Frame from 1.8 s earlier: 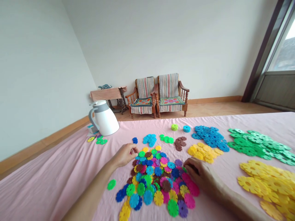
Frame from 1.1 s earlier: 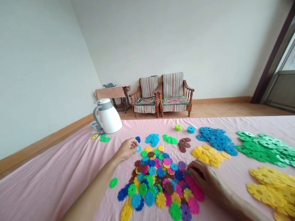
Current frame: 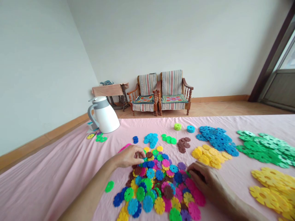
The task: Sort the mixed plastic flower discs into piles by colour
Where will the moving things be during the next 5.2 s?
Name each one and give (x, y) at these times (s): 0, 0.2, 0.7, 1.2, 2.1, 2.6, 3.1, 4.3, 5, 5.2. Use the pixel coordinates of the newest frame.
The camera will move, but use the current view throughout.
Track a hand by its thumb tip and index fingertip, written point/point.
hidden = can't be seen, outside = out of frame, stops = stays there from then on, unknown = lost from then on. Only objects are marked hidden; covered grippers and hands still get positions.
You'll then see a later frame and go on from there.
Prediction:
left hand: (144, 162)/(146, 161) (144, 153)/(143, 156) (145, 147)/(146, 146) (143, 157)/(146, 152) (103, 188)/(110, 182) (144, 157)/(145, 154) (155, 142)/(157, 141) (159, 151)/(156, 148) (154, 150)/(155, 151) (149, 161)/(151, 161)
right hand: (190, 172)/(188, 176) (190, 172)/(188, 176) (190, 172)/(188, 176) (189, 172)/(187, 176) (189, 172)/(187, 176) (190, 171)/(188, 177) (190, 171)/(188, 176) (188, 176)/(190, 183) (187, 177)/(192, 186) (186, 177)/(192, 186)

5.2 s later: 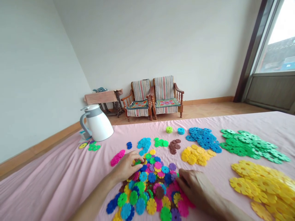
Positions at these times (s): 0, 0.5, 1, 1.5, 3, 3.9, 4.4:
light blue flower disc: (143, 177) (143, 177) (145, 179) (139, 149) hidden hidden hidden
left hand: (141, 165)/(144, 165) (143, 179)/(146, 172) (143, 180)/(144, 177) (143, 146)/(140, 147) (137, 181)/(137, 179) (156, 146)/(153, 145) (151, 152)/(151, 151)

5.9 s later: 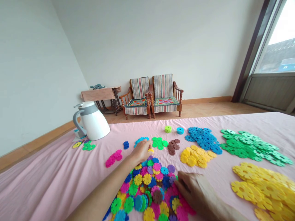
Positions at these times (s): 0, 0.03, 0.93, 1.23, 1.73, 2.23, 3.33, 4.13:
yellow flower disc: (151, 150) (151, 150) (164, 156) (175, 147) hidden hidden hidden hidden
left hand: (150, 152)/(152, 151) (150, 152)/(152, 151) (164, 154)/(162, 152) (178, 148)/(172, 146) (171, 151)/(169, 149) (131, 155)/(131, 155) (140, 162)/(138, 161) (137, 157)/(137, 159)
right hand: (176, 180)/(182, 189) (176, 180)/(182, 189) (176, 179)/(181, 187) (177, 179)/(182, 187) (178, 179)/(182, 187) (178, 170)/(175, 162) (175, 180)/(167, 170) (195, 157)/(199, 165)

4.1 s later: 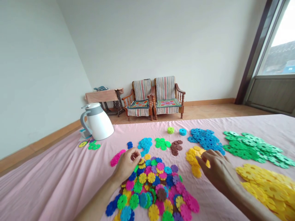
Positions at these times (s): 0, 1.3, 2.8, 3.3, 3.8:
brown flower disc: (141, 161) (150, 164) (144, 165) (132, 162) (132, 162)
left hand: (141, 157)/(141, 158) (147, 164)/(148, 165) (153, 167)/(154, 169) (160, 196)/(162, 192) (159, 182)/(161, 185)
right hand: (198, 158)/(202, 165) (188, 169)/(185, 171) (197, 162)/(205, 172) (190, 167)/(194, 175) (178, 189)/(173, 191)

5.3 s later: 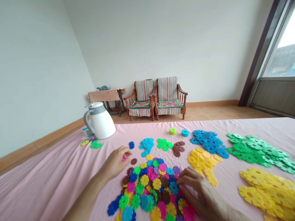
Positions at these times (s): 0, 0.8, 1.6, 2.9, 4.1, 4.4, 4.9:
brown flower disc: hidden hidden hidden hidden hidden (173, 163) (183, 159)
left hand: (129, 158)/(132, 159) (158, 176)/(161, 175) (154, 171)/(155, 176) (147, 162)/(148, 166) stops
right hand: (181, 186)/(177, 190) (171, 197)/(164, 198) (170, 172)/(168, 174) (160, 202)/(150, 197) (166, 203)/(155, 202) (175, 164)/(174, 165) (159, 199)/(150, 195)

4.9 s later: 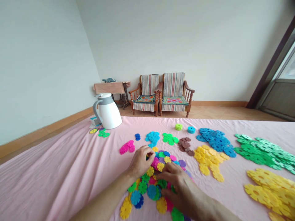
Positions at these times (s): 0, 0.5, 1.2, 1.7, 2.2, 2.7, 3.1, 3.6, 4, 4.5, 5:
yellow flower disc: (160, 166) (160, 166) (160, 166) (163, 168) (165, 169) (190, 161) (201, 159) hidden hidden hidden hidden
right hand: (166, 186)/(156, 182) (166, 191)/(161, 191) (183, 153)/(181, 154) (163, 170)/(161, 171) (164, 171)/(164, 169) (188, 157)/(188, 161) (196, 155)/(195, 160) (192, 150)/(188, 154) (175, 146)/(175, 146) (175, 142)/(172, 140) (193, 155)/(185, 156)

